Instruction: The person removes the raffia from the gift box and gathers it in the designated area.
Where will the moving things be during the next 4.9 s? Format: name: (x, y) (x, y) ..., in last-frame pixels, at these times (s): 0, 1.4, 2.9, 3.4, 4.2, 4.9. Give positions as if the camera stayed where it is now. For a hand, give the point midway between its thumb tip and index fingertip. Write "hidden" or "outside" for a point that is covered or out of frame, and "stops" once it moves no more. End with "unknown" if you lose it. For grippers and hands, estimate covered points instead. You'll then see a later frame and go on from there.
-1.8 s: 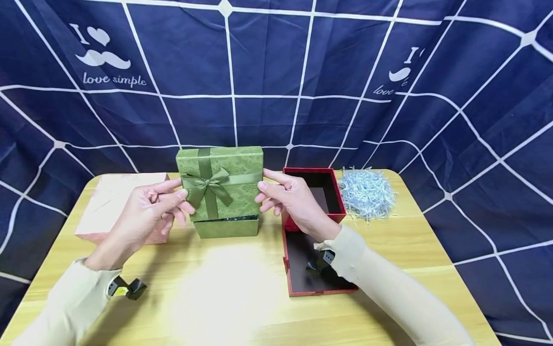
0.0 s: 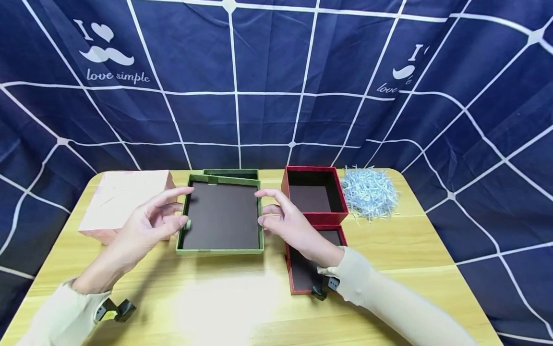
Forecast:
green gift box lid with bow: (222, 215) (223, 264) (228, 267) stops
left hand: (196, 205) (195, 259) (208, 265) (208, 261) (194, 230) (203, 201)
right hand: (265, 209) (264, 256) (264, 255) (263, 253) (274, 222) (266, 187)

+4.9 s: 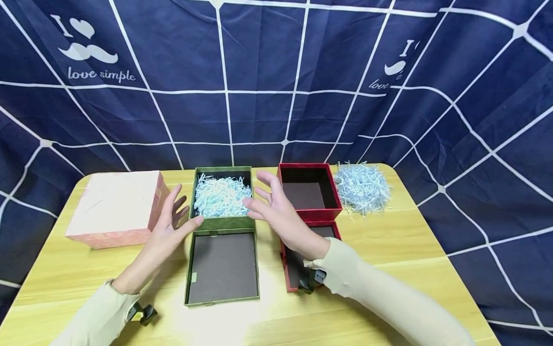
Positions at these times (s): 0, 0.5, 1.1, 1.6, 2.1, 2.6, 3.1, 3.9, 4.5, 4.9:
bunch of light blue raffia: (222, 197) (222, 197) (215, 194) (210, 194) (207, 193) (205, 195) (208, 197) (212, 191) (218, 183) (225, 174)
left hand: (195, 201) (205, 193) (207, 193) stops
right hand: (258, 185) (238, 177) (221, 186) (217, 189) (211, 194) (206, 200) (212, 195) (224, 179) (231, 165) (239, 155)

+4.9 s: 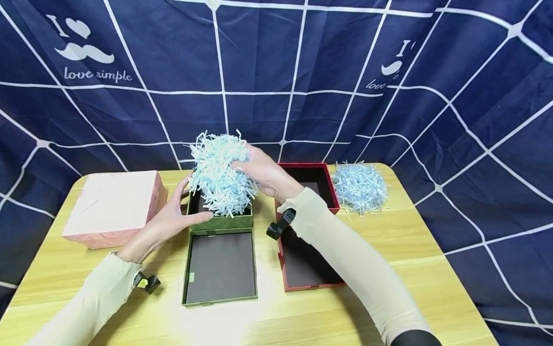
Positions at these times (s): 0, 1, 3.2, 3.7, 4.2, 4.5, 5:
bunch of light blue raffia: (222, 174) (262, 164) hidden hidden (387, 205) (378, 212) (373, 207)
right hand: (236, 155) (279, 142) unknown

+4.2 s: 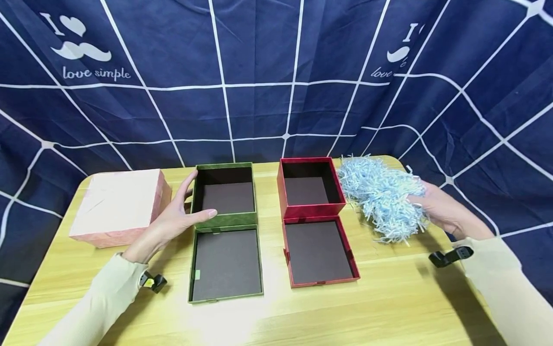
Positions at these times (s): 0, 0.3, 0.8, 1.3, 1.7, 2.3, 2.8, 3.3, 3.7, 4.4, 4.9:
bunch of light blue raffia: (395, 204) (386, 211) (380, 205) (378, 203) (381, 205) stops
left hand: (210, 191) (210, 191) (211, 190) (211, 190) (210, 192) (200, 195) (198, 201) (187, 206) (170, 213) (132, 211) (95, 204)
right hand: (412, 190) (406, 192) (396, 185) (393, 181) (394, 185) (405, 189) (403, 192) (415, 183) (412, 188) (377, 188) (334, 188)

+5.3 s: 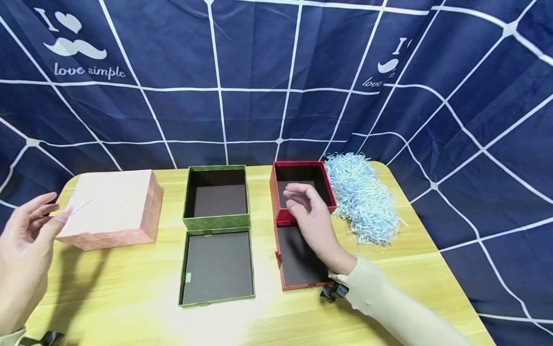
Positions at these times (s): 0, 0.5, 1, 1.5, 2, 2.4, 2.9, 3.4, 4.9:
pink gift box lid: (107, 204) (107, 204) (107, 204) (107, 204) (107, 204) (105, 203) (106, 204) (105, 202) (95, 197)
left hand: (64, 203) (55, 202) (66, 196) (71, 195) (74, 197) (78, 199) (78, 199) (77, 197) (59, 188)
right hand: (295, 195) (251, 197) (192, 203) (148, 210) (142, 200) (145, 195) (146, 196) (146, 194) (141, 188)

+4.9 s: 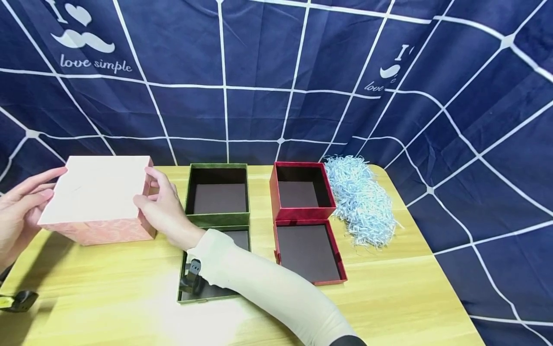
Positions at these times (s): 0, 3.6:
pink gift box lid: (98, 190) (67, 255)
left hand: (61, 181) (23, 244)
right hand: (144, 183) (123, 243)

